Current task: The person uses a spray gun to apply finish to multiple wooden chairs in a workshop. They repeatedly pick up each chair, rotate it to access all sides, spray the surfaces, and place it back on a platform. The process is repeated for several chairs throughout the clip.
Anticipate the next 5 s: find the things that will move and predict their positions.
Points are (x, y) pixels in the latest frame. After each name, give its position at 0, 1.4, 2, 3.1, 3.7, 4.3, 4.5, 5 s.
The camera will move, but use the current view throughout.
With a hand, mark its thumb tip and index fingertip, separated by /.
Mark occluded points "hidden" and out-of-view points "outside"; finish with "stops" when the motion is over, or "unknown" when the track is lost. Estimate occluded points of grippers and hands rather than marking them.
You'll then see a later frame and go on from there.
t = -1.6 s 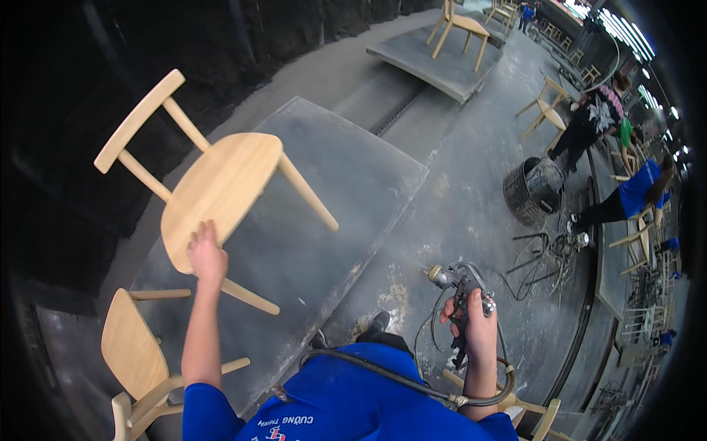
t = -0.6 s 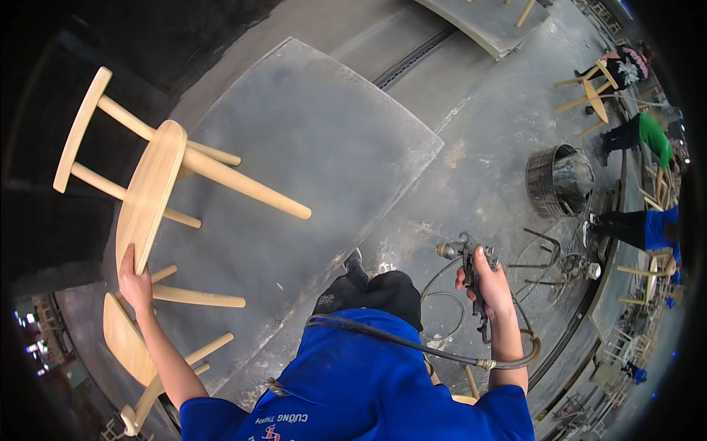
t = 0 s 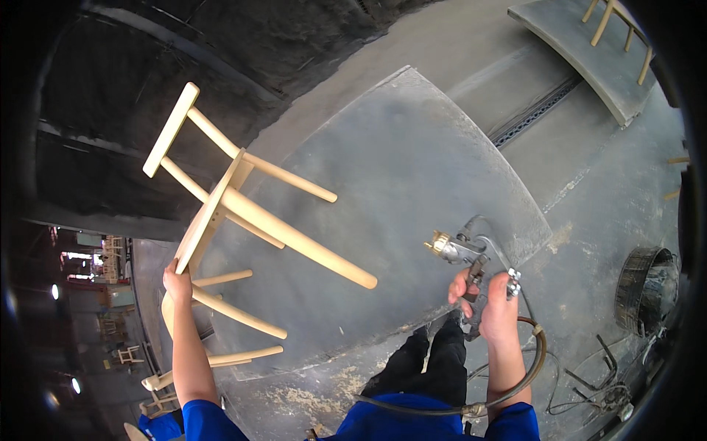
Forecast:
light wooden chair: (212, 209) (223, 200) (287, 268) stops
spray gun with hose: (473, 260) (333, 358) (426, 431) outside outside outside outside outside
left hand: (183, 263)/(175, 259) (194, 254)/(193, 233) (290, 331)/(284, 310) (279, 385)/(284, 380) (282, 373)/(287, 370) (286, 376)/(291, 374) (291, 374)/(296, 372) (296, 363)/(302, 359)
right hand: (512, 276)/(463, 288) (331, 367)/(337, 364) (434, 431)/(425, 431) outside outside outside outside outside

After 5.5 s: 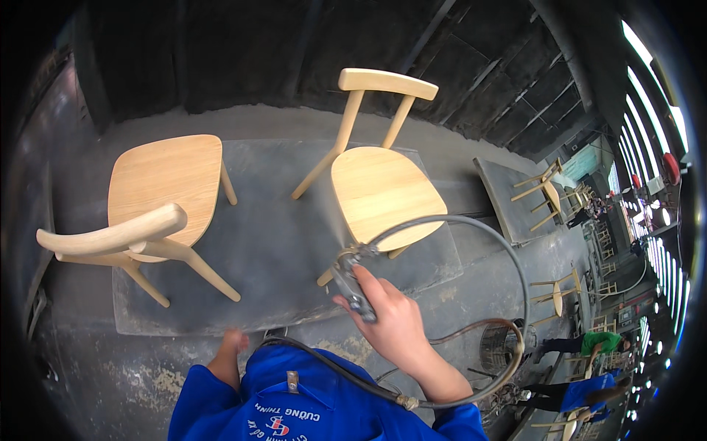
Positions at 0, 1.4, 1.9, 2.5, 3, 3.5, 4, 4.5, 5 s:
light wooden chair: (384, 196) (384, 196) (371, 207) (339, 210) (370, 222) (424, 207) stops
spray gun with hose: (351, 284) (515, 277) (506, 291) (521, 298) (531, 305) (576, 167) (586, 279) (458, 371) (397, 374)
left hand: (239, 326)/(242, 330) (309, 232)/(314, 240) (318, 212)/(318, 221) (271, 196)/(273, 206) (311, 236)/(318, 245) (401, 255)/(400, 263) (227, 331)/(230, 335) (277, 282)/(284, 280) (204, 333)/(204, 332)
right hand: (344, 305)/(361, 272) (518, 279)/(505, 278) (515, 294)/(493, 295) (529, 301)/(508, 304) (540, 310)/(521, 312) (577, 162)/(566, 174) (601, 287)/(576, 273) (453, 380)/(453, 364) (394, 377)/(389, 371)

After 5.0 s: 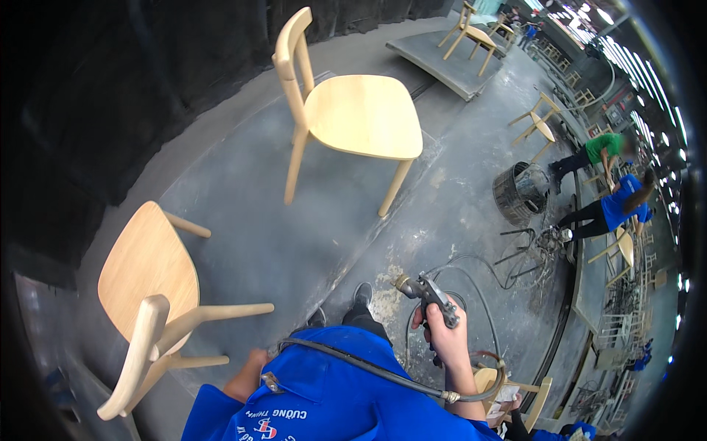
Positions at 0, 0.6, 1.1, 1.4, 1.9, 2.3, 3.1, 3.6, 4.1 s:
light wooden chair: (362, 116) (362, 116) (362, 116) (362, 116) (371, 115) (345, 123) (353, 119) stops
spray gun with hose: (429, 297) (504, 310) (511, 257) (518, 227) (520, 222) (513, 217) (552, 179) (549, 146) (512, 76)
left hand: (268, 359)/(268, 358) (292, 275)/(295, 278) (299, 205)/(312, 206) (279, 182)/(293, 185) (340, 145)/(343, 148) (291, 155)/(294, 161) (304, 300)/(306, 301) (321, 273)/(321, 273) (307, 309)/(308, 307)
right hand: (427, 302)/(421, 297) (506, 316)/(494, 311) (519, 257)/(505, 265) (524, 225)/(514, 236) (527, 217)/(517, 228) (520, 211)/(512, 226) (568, 178)/(546, 178) (564, 137)/(545, 152) (520, 77)/(514, 97)

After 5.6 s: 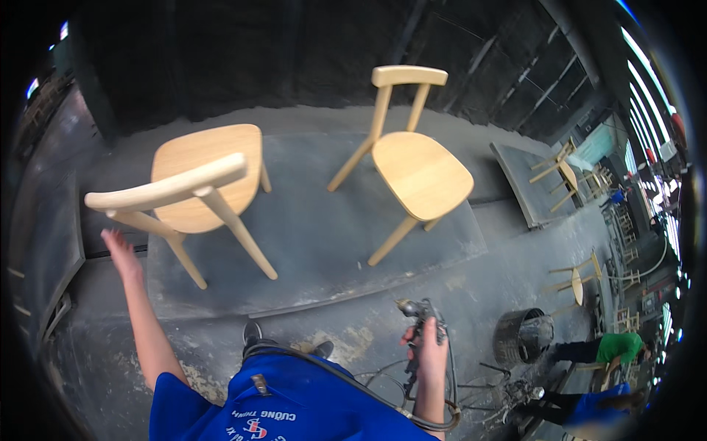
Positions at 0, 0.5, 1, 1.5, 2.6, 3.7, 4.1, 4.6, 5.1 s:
light wooden chair: (208, 176) (199, 182) (202, 142) (200, 140) (209, 110) (205, 105) stops
spray gun with hose: (423, 318) (355, 309) (353, 277) (362, 235) (306, 324) (231, 213) (219, 192) (167, 170) (198, 127)
left hand: (109, 240)/(121, 231) (142, 228)/(145, 215) (135, 103)/(133, 114) (146, 128)/(134, 137) (189, 215)/(181, 215) (187, 208)/(179, 209) (194, 203)/(186, 204) (198, 196)/(189, 197) (199, 206)/(190, 206)
right hand: (429, 317)/(413, 323) (379, 316)/(360, 299) (371, 273)/(349, 281) (373, 231)/(356, 242) (315, 323)/(304, 329) (226, 223)/(238, 205) (209, 202)/(225, 184) (166, 190)/(166, 157) (187, 145)/(207, 109)

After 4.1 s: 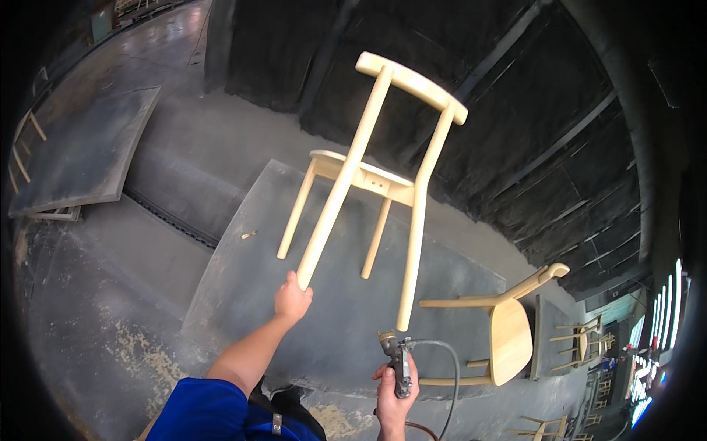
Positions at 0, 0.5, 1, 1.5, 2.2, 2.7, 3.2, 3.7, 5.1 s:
light wooden chair: (365, 176) (364, 173) (368, 178) (375, 196) (384, 266) (394, 282) (425, 297) stops
spray gun with hose: (397, 358) (378, 342) (476, 360) (461, 434) outside outside outside outside outside
left hand: (307, 288)/(295, 282) (313, 282)/(300, 274) (307, 290)/(296, 282) (299, 313)/(288, 304) (314, 325)/(301, 306) (320, 327)/(313, 308) outside outside outside
right hand: (385, 367)/(402, 349) (359, 357)/(390, 332) (453, 368)/(493, 345) outside/(460, 428) outside outside outside outside outside

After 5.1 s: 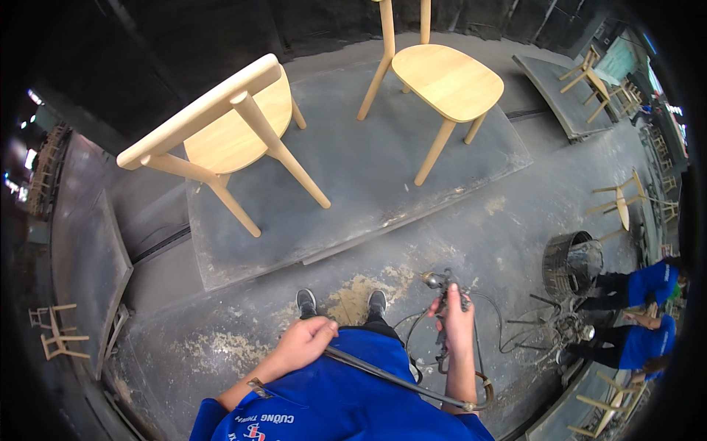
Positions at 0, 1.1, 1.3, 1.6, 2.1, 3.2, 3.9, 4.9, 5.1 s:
light wooden chair: (237, 127) (237, 127) (237, 127) (237, 127) (237, 127) (237, 127) (237, 127) (237, 127) (233, 109)
spray gun with hose: (445, 289) (407, 246) (371, 253) (315, 286) (192, 330) hidden outside (286, 349) (265, 347)
left hand: (335, 326)/(335, 336) (319, 349)/(329, 352) (294, 367)/(304, 371) (230, 376)/(236, 376) (146, 370)/(155, 373) (167, 405)/(180, 410) (259, 272)/(265, 278) (200, 153)/(214, 159) (210, 130)/(228, 133)
right hand: (453, 284)/(441, 294) (418, 255)/(404, 253) (370, 252)/(369, 265) (305, 290)/(312, 291) (190, 337)/(191, 320) unknown

